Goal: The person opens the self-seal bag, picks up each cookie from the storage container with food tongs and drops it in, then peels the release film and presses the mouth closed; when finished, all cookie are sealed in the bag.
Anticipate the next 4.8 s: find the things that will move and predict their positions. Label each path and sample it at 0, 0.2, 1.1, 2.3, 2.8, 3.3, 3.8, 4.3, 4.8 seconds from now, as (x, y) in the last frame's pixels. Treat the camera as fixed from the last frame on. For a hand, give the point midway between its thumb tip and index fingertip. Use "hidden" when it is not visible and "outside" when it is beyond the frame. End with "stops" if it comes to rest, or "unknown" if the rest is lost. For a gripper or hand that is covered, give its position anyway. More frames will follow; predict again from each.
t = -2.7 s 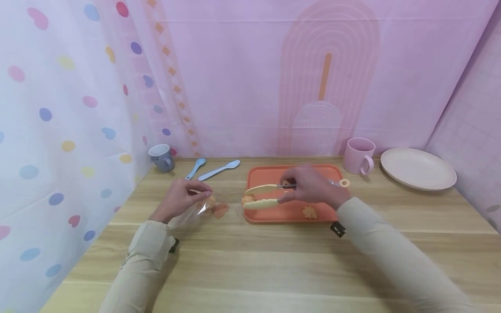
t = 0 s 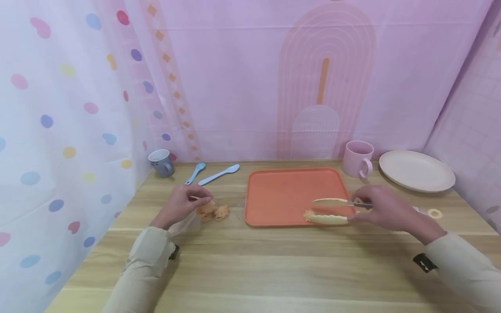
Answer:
yellow-tipped food tongs: (362, 210) (363, 210) (353, 205) (275, 200) (263, 200) (256, 200) (260, 200) (302, 202) (370, 198)
flower-shaped golden cookie: (309, 215) (309, 215) (309, 209) (239, 208) (225, 209) (218, 210) stops
right hand: (336, 211) (339, 212) (331, 204) (258, 202) (246, 204) (240, 204) (243, 204) (283, 203) (346, 199)

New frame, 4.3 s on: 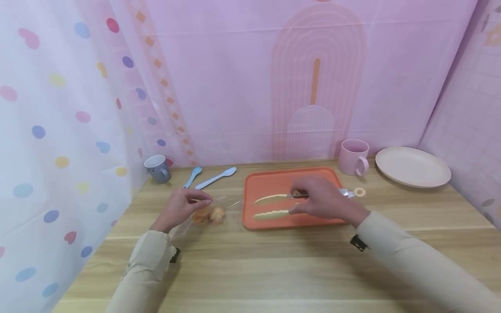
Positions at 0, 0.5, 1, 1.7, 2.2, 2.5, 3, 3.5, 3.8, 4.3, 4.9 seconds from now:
yellow-tipped food tongs: (297, 203) (366, 197) (414, 201) (411, 207) (405, 209) (404, 210) (404, 210) (413, 215) stops
left hand: (201, 200) (199, 202) (197, 200) (189, 195) (189, 193) (188, 193) (186, 192) (181, 193) (181, 191) (183, 193) (189, 195)
right hand: (279, 205) (342, 198) (393, 200) (395, 207) (385, 208) (384, 208) (361, 197) (278, 217) (227, 218) (212, 206) (218, 205)

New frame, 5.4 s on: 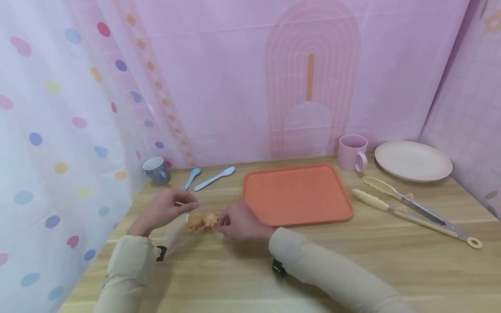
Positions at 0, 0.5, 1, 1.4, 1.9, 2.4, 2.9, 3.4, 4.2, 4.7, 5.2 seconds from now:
clear self-seal bag: (200, 223) (206, 227) (209, 225) (210, 224) stops
left hand: (188, 205) (216, 213) (212, 207) (211, 205) (212, 203) (216, 203) stops
right hand: (208, 230) (217, 232) (233, 210) (216, 202) (218, 198) (221, 198) (219, 201) (216, 201) (219, 201) (220, 200) (216, 202)

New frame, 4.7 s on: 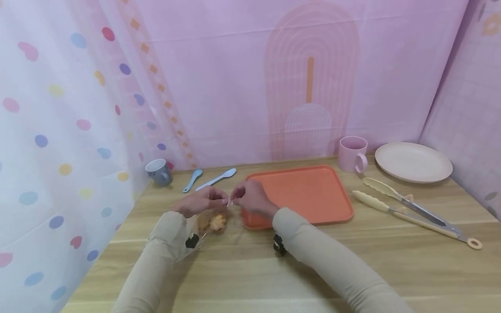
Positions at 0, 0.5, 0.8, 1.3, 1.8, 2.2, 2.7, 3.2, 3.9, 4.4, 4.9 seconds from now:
right hand: (221, 201) (217, 203) (218, 206) (219, 206) (220, 205) (228, 201) (215, 205) (216, 208) (218, 207) (223, 202) (216, 211)

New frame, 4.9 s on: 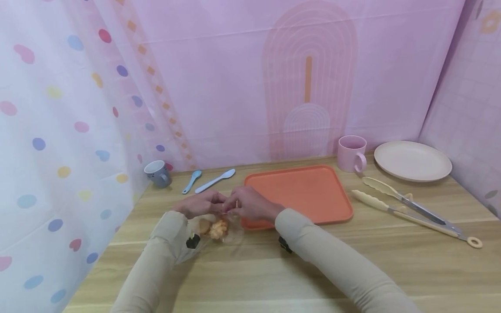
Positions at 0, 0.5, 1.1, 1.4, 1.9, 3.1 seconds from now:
clear self-seal bag: (217, 230) (218, 231) (218, 231) (213, 228) (211, 226) (207, 226)
left hand: (221, 209) (220, 211) (220, 209) (215, 204) (208, 196) (190, 190)
right hand: (215, 212) (217, 210) (218, 209) (228, 208) (261, 213) unknown

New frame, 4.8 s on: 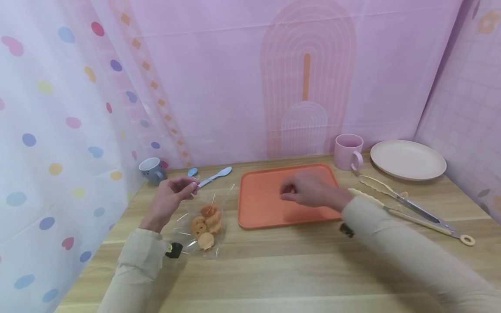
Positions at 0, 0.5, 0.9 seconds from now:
clear self-seal bag: hidden (207, 214) (215, 208)

